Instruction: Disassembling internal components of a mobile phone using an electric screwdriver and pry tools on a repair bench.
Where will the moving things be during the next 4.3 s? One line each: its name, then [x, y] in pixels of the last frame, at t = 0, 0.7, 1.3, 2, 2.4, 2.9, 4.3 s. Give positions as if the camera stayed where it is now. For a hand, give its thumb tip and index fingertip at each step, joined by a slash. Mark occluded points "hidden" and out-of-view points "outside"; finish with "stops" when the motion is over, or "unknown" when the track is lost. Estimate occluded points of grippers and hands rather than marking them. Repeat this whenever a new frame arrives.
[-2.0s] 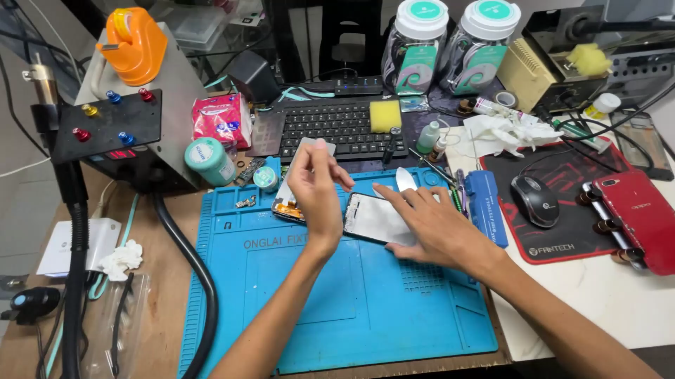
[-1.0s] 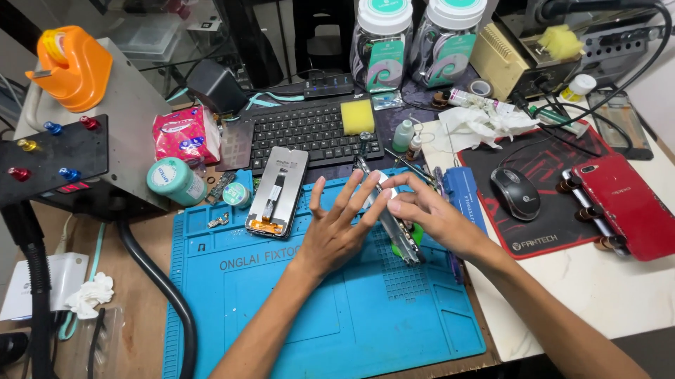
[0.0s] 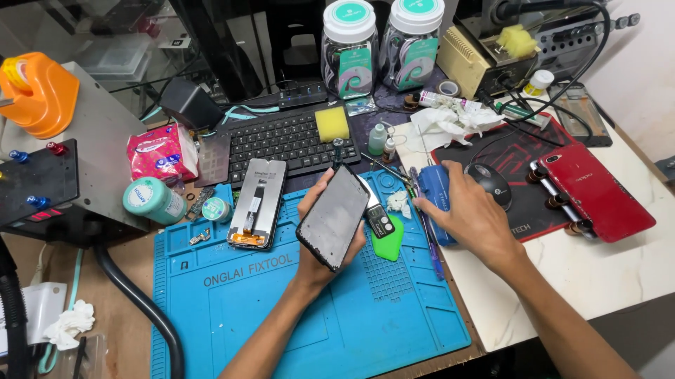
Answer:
silver phone frame with black rim: [333, 217] [286, 193] [252, 184] [247, 190] [239, 191] [240, 196] [255, 189]
blue electric screwdriver: [437, 198] [424, 189] [398, 199] stops
left hand: [359, 219]/[328, 185] [329, 204]/[289, 165] [274, 194]/[276, 188] [277, 197]/[267, 187] [270, 192]/[265, 182] [269, 201]/[266, 193] [262, 189]/[247, 178]
right hand: [421, 200]/[446, 164] [410, 203]/[402, 167] [382, 215]/[381, 180] stops

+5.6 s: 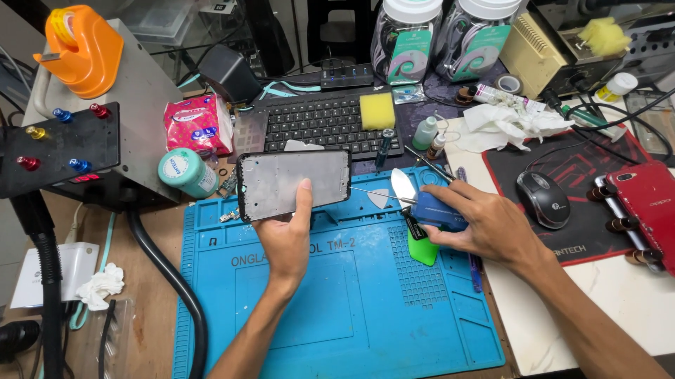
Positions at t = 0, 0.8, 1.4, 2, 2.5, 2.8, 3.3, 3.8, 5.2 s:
silver phone frame with black rim: [293, 183] [294, 182] [287, 180] [290, 182] [306, 176] [311, 176] [334, 171] [343, 192] [331, 190]
left hand: [312, 184]/[294, 173] [311, 182]/[291, 172] [305, 180]/[282, 170] [307, 181]/[282, 170] [317, 174]/[298, 160] [315, 184]/[299, 169] [283, 172]/[307, 158] [292, 183]/[315, 176] [333, 192]/[322, 159]

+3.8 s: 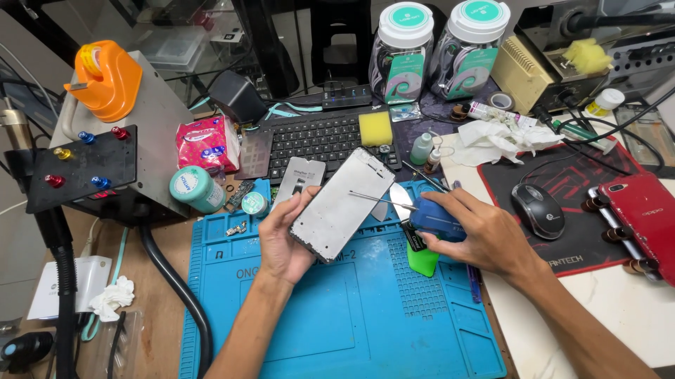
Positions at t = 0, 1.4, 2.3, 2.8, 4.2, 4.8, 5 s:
silver phone frame with black rim: [343, 204] [331, 202] [320, 195] [317, 196] [330, 209] stops
blue electric screwdriver: [439, 219] [439, 219] [440, 218] [441, 217] [452, 209] stops
left hand: [294, 196]/[316, 189] [332, 204]/[322, 174] [323, 194]/[317, 172] [320, 195]/[313, 175] [328, 210]/[329, 187] stops
right hand: [425, 234]/[425, 196] [426, 235]/[426, 197] [426, 233]/[428, 196] [427, 232]/[428, 194] [432, 221]/[438, 185] [434, 222]/[440, 187] [438, 228]/[446, 181]

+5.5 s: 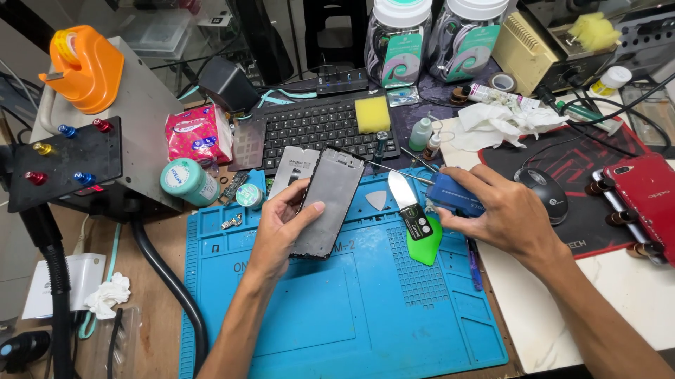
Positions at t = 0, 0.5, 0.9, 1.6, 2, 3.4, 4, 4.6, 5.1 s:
silver phone frame with black rim: [328, 202] [335, 219] [346, 236] [348, 242] stops
blue electric screwdriver: [456, 196] [458, 195] [452, 201] [434, 217] [433, 217] [435, 222] [440, 224] [449, 222] [453, 222]
left hand: [323, 204]/[324, 180] [330, 212]/[337, 199] [338, 224]/[342, 204] [348, 211]/[346, 193] [340, 207]/[346, 201] [353, 223]/[347, 219] [356, 240]/[351, 239] [359, 257]/[357, 256] [363, 276]/[360, 273]
right hand: [438, 217]/[444, 171] [440, 215]/[448, 169] [432, 215]/[434, 177] [423, 232]/[419, 197] [421, 231]/[418, 198] [424, 238]/[419, 203] [428, 246]/[423, 205] [436, 237]/[443, 203] [441, 234]/[455, 203]

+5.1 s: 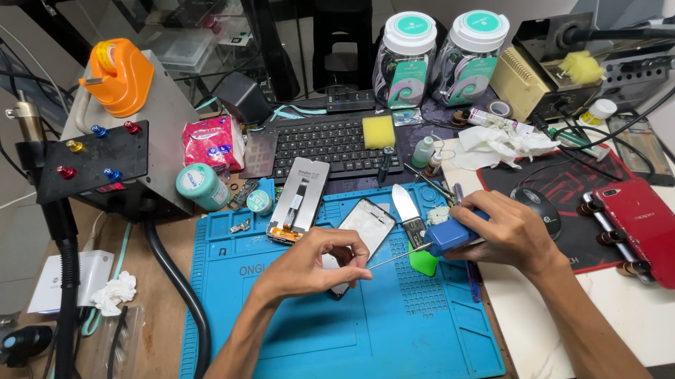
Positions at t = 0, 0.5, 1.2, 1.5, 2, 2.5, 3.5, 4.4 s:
left hand: [369, 278]/[366, 275] [373, 292]/[367, 289] [368, 250]/[366, 224] [365, 242]/[361, 239] [371, 254]/[367, 253] [374, 279]/[368, 279] [360, 239]/[363, 232] [362, 241]/[351, 241]
right hand: [442, 246]/[456, 216] [441, 248]/[450, 214] [436, 244]/[441, 210] [433, 248]/[436, 212] [440, 248]/[449, 212] [439, 248]/[453, 215] [428, 259]/[433, 219] [427, 259]/[433, 219]

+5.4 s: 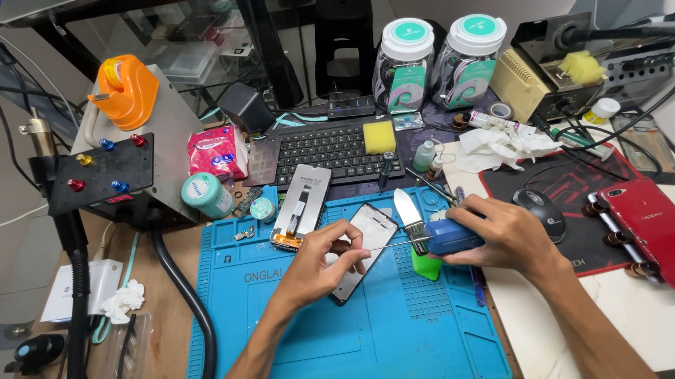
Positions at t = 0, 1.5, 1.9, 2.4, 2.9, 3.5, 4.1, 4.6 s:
blue electric screwdriver: [454, 236] [462, 228] [460, 217] [461, 214] [445, 220] [464, 210] [473, 211] [475, 211]
pry blade with black handle: [411, 222] [411, 222] [411, 222] [411, 222] [411, 222] [411, 222] [422, 237] [411, 223]
left hand: [367, 251]/[364, 254] [323, 212]/[325, 209] [340, 222]/[322, 232] unknown
right hand: [443, 254]/[450, 219] [444, 252]/[463, 214] [439, 241]/[455, 201] [442, 238]/[453, 196] [430, 243]/[441, 202] [447, 232]/[459, 193] [451, 231]/[460, 190] [460, 224]/[458, 201]

